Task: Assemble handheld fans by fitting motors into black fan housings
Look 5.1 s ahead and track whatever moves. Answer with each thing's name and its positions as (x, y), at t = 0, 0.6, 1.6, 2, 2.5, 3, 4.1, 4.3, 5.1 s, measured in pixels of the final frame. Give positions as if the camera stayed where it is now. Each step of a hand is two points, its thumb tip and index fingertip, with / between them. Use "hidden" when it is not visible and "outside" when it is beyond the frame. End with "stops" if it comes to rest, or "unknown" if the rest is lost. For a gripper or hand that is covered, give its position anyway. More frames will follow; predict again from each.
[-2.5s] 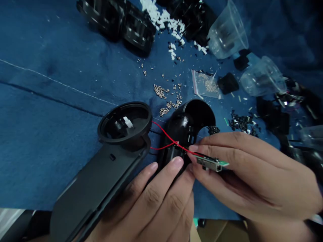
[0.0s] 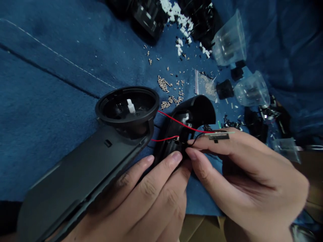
black fan housing half with battery slots: (181, 133) (183, 132) (183, 132) (181, 130) (183, 127) (182, 127) (180, 128) (181, 130) (176, 129)
black fan housing half with round motor cup: (93, 161) (96, 162) (95, 161) (101, 158) (103, 160) (104, 155) (104, 153) (111, 152) (103, 154)
small circuit board with wires: (217, 136) (217, 137) (219, 139) (218, 135) (215, 127) (200, 119) (198, 120) (201, 120) (193, 128)
left hand: (179, 208)/(186, 178) (182, 216)/(187, 176) (178, 219)/(187, 176) (180, 215)/(188, 174) (180, 210)/(186, 177) (180, 224)/(189, 178) (177, 219)/(184, 181) (176, 217)/(184, 181) (172, 210)/(185, 180)
right hand: (193, 150)/(192, 151) (189, 153)/(192, 155) (186, 154)/(191, 156) (188, 153)/(191, 152) (187, 151)/(184, 146) (177, 142)/(182, 146) (176, 143)/(193, 142) (207, 129)/(213, 117) (197, 135)/(198, 130)

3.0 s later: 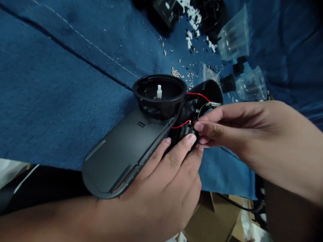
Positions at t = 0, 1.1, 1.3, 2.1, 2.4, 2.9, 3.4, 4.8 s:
black fan housing half with battery slots: (192, 116) (190, 116) (191, 118) (186, 117) (185, 119) (185, 119) (185, 119) (180, 138)
black fan housing half with round motor cup: (134, 134) (132, 134) (136, 134) (130, 134) (128, 136) (127, 137) (127, 137) (123, 133)
small circuit board with wires: (214, 105) (210, 106) (213, 107) (204, 115) (202, 114) (201, 111) (201, 111) hidden
left hand: (193, 195)/(199, 159) (190, 191)/(194, 161) (187, 191)/(195, 161) (185, 185)/(196, 160) (185, 186)/(195, 160) (185, 193)/(195, 164) (185, 186)/(195, 161) unknown
right hand: (193, 126)/(194, 131) (193, 125)/(202, 129) (218, 115)/(223, 105) (206, 122)/(210, 116) (205, 125)/(208, 118) (204, 119)/(207, 117) (203, 114)/(203, 112) (217, 121)/(207, 110)

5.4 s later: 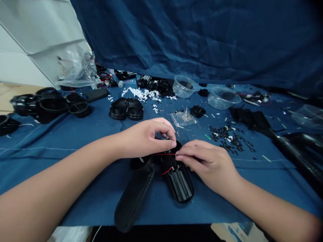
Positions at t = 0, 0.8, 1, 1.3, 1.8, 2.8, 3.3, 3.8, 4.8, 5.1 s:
black fan housing half with battery slots: (177, 175) (178, 177) (178, 177) (178, 178) (179, 178) (179, 177) (179, 178) (180, 178) (180, 180) (180, 182)
small circuit board with wires: (176, 156) (177, 155) (177, 155) (177, 156) (177, 154) (179, 160) (180, 163) (180, 162) (180, 165) (180, 166)
left hand: (175, 146)/(174, 147) (176, 158)/(177, 155) (174, 153)/(176, 154) (175, 155)/(175, 157) (176, 156)/(176, 159) (168, 148)/(176, 156) stops
right hand: (178, 156)/(176, 156) (178, 159)/(180, 158) (179, 159)/(180, 159) (179, 161)/(180, 160) (181, 160)/(178, 157) (185, 165)/(181, 166) (185, 166)/(183, 169) (185, 166)/(184, 170) (186, 170)/(186, 172) (186, 171)/(184, 172)

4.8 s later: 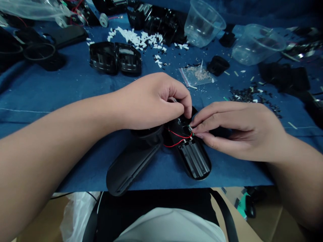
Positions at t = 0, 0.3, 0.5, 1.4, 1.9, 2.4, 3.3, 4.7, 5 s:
black fan housing half with battery slots: (190, 147) (190, 149) (189, 149) (186, 147) (188, 143) (189, 146) (189, 148) (197, 130) (222, 112)
black fan housing half with round motor cup: (134, 160) (134, 160) (134, 160) (134, 160) (134, 160) (134, 160) (134, 160) (141, 154) (168, 116)
left hand: (175, 109)/(185, 119) (175, 109)/(187, 119) (175, 110)/(186, 120) (178, 109)/(175, 123) (195, 103)/(195, 119) (194, 105)/(197, 120) (197, 105)/(199, 121) (156, 144)/(156, 124) (173, 109)/(196, 68)
right hand: (199, 136)/(199, 138) (199, 138)/(196, 138) (200, 138)/(196, 138) (198, 138)/(193, 137) (190, 139)/(185, 114) (191, 142)/(188, 119) (192, 138)/(181, 112) (217, 110)/(186, 99) (252, 85)/(211, 78)

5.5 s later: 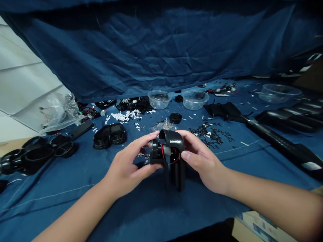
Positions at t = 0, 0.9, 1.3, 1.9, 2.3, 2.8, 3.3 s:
black fan housing half with battery slots: (177, 158) (167, 160) (166, 160) (169, 158) (297, 124) (279, 121) (263, 119)
left hand: (159, 163)/(156, 135) (160, 162)/(156, 135) (162, 161)/(158, 131) (165, 164)/(158, 138) (163, 160)/(156, 132) (162, 160)/(161, 142) (161, 159)/(161, 145)
right hand: (178, 150)/(169, 139) (169, 160)/(158, 142) (167, 159)/(157, 139) (168, 175)/(161, 132) (277, 130)/(280, 107) (273, 123)/(279, 117) (255, 122)/(258, 115)

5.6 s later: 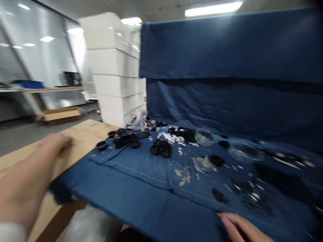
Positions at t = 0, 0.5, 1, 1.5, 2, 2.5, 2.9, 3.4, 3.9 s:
small silver motor with red wires: hidden hidden (185, 168) outside outside outside outside (253, 241) outside

